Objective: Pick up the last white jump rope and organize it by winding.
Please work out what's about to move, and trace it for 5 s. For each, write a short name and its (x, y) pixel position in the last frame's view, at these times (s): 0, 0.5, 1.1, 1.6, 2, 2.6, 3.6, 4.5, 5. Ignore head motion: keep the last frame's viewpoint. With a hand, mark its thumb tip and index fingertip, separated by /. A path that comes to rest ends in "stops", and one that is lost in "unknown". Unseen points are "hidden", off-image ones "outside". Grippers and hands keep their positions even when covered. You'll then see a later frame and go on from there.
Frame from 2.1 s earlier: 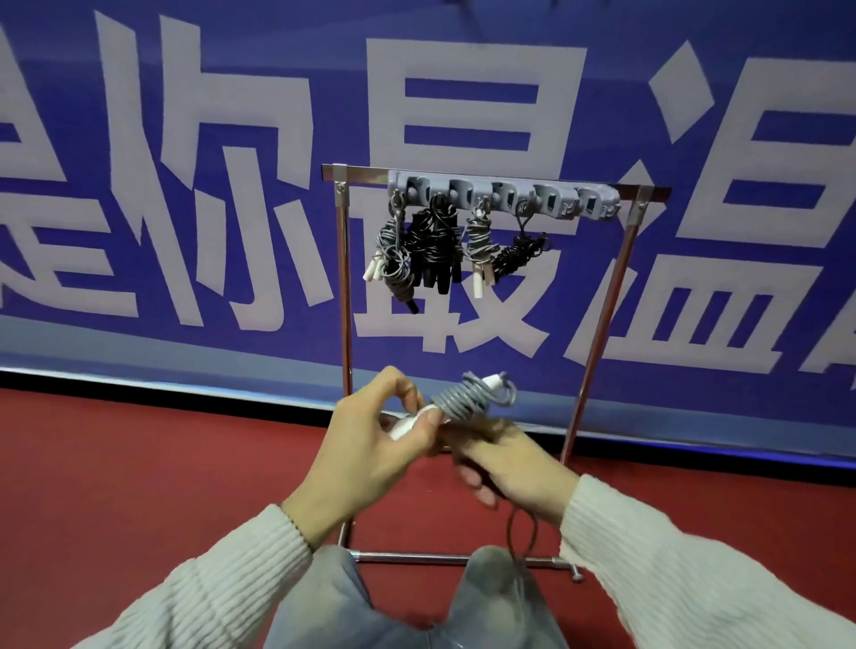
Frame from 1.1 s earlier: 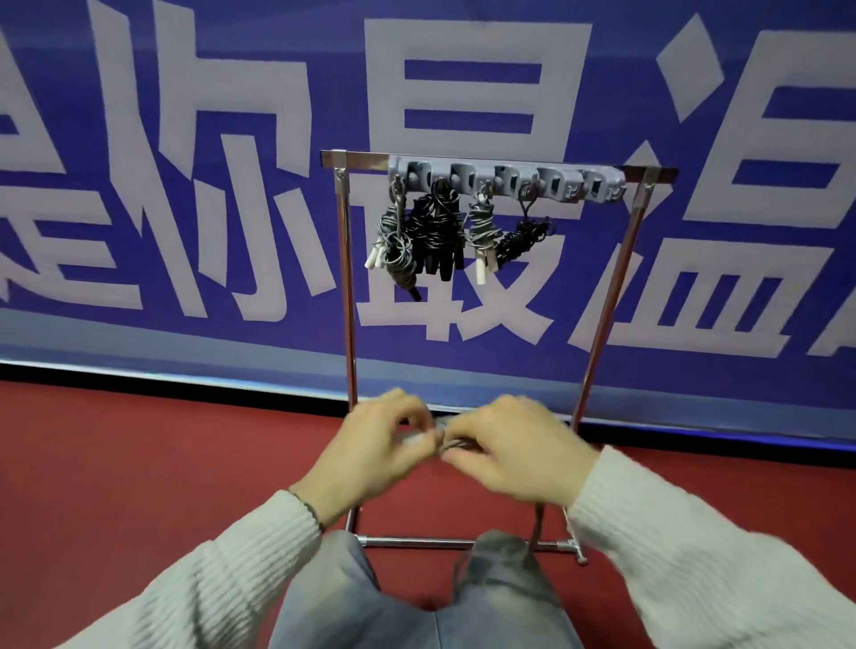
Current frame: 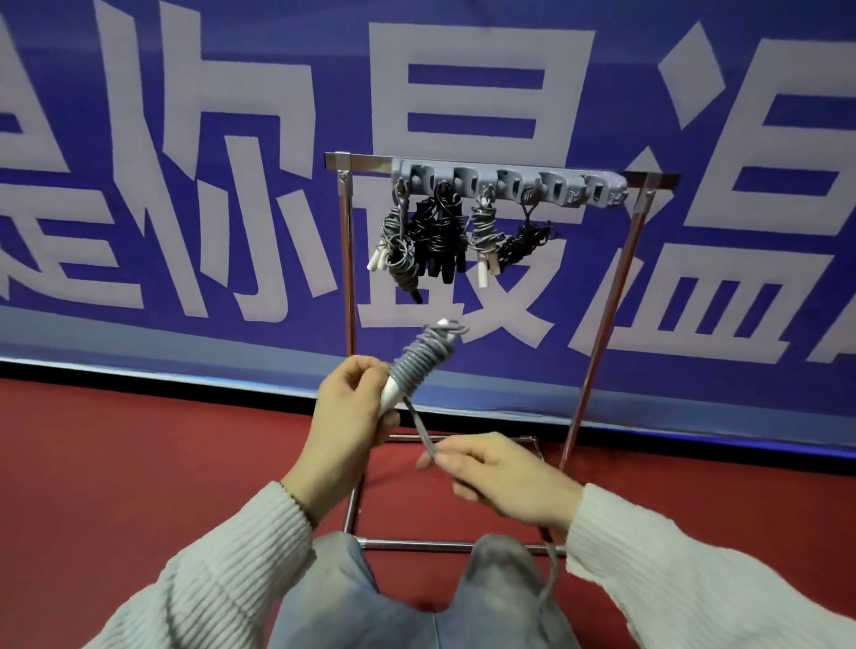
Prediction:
white-handled jump rope with gray cord: (417, 364) (463, 430) (439, 458) (437, 401) (462, 512) (420, 398) (464, 456) (487, 443) (441, 445)
left hand: (383, 373)/(386, 382) (425, 402)/(416, 399) (419, 428)/(422, 426) (409, 406)/(389, 399) (423, 476)/(439, 473) (401, 402)/(418, 409) (449, 458)/(492, 450) (493, 447)/(479, 393) (425, 394)/(450, 384)
right hand: (438, 450)/(422, 473) (457, 413)/(469, 440) (431, 467)/(446, 469) (441, 452)/(424, 466) (453, 467)/(457, 457) (440, 449)/(439, 444) (441, 457)/(430, 449) (478, 411)/(464, 413) (472, 417)/(466, 399)

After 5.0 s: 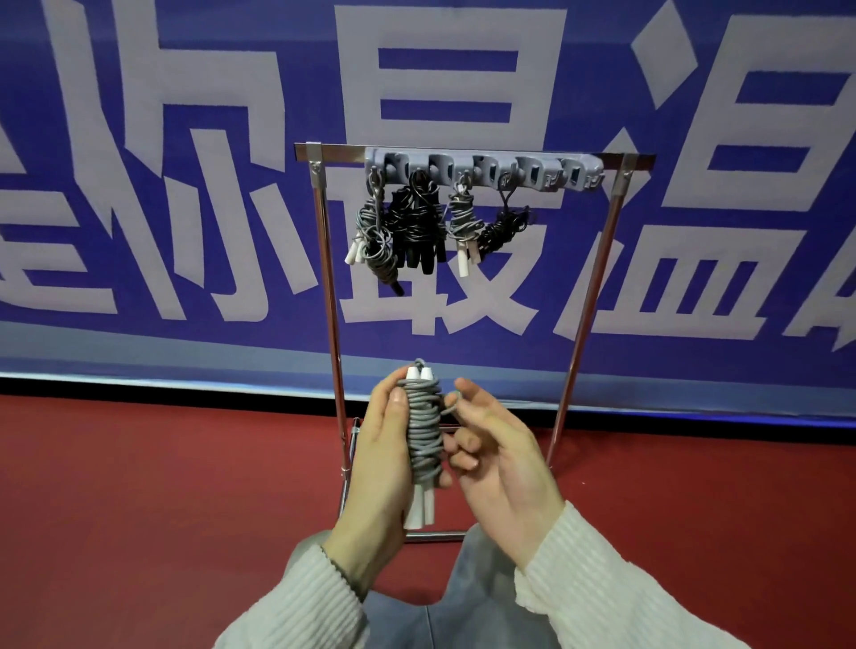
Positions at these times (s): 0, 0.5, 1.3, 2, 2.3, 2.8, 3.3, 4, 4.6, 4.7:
white-handled jump rope with gray cord: (423, 439) (414, 460) (406, 474) (429, 472) (424, 457) (424, 460) (429, 473) (429, 459) (536, 273) (542, 252)
left hand: (404, 388)/(429, 376) (419, 405)/(439, 399) (417, 414)/(450, 409) (437, 423)/(452, 402) (442, 426)/(455, 411) (438, 431)/(445, 414) (439, 427)/(440, 420) (452, 421)/(457, 417) (548, 237)/(561, 239) (557, 213)/(564, 217)
right hand: (452, 408)/(447, 390) (448, 429)/(440, 397) (444, 426)/(430, 388) (455, 424)/(458, 423) (459, 414)/(459, 413) (450, 416)/(455, 424) (462, 417)/(457, 421) (459, 417)/(465, 420) (555, 235)/(555, 235) (565, 215)/(562, 211)

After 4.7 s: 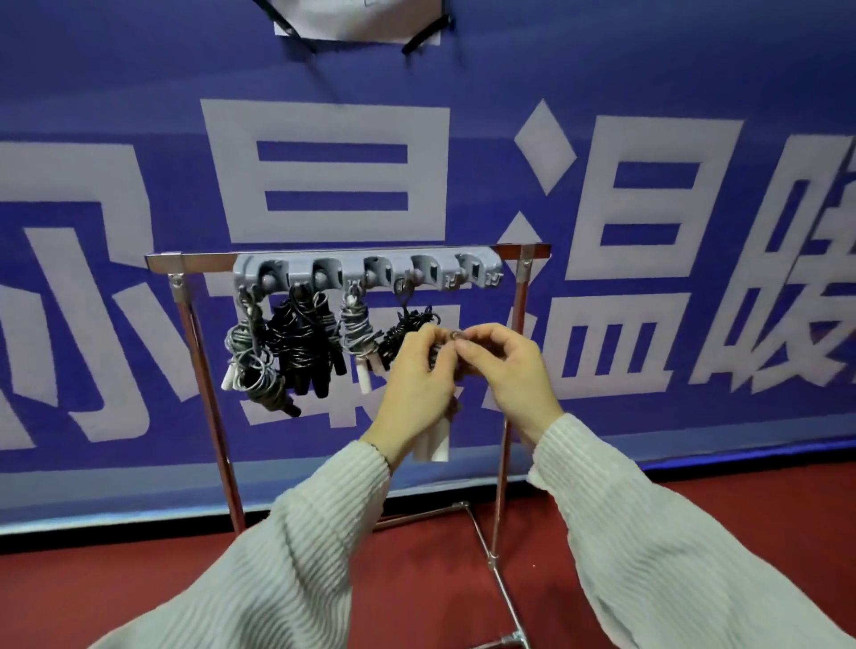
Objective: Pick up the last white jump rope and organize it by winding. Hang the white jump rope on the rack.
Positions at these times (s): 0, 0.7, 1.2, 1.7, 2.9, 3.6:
white-handled jump rope with gray cord: (437, 391) (452, 326) (451, 320) (467, 327) (453, 323) hidden
bundled black jump rope: (308, 345) (308, 345) (308, 345) (308, 345) (306, 346) (456, 310)
left hand: (450, 341)/(458, 346) (454, 271)/(446, 258) (447, 276)/(456, 266) (455, 298)/(453, 276) (289, 291)/(292, 287) (447, 245)/(448, 250)
right hand: (460, 345)/(455, 340) (465, 275)/(465, 270) (460, 277)/(458, 276) (470, 293)/(466, 287) (306, 288)/(303, 299) (464, 247)/(457, 252)

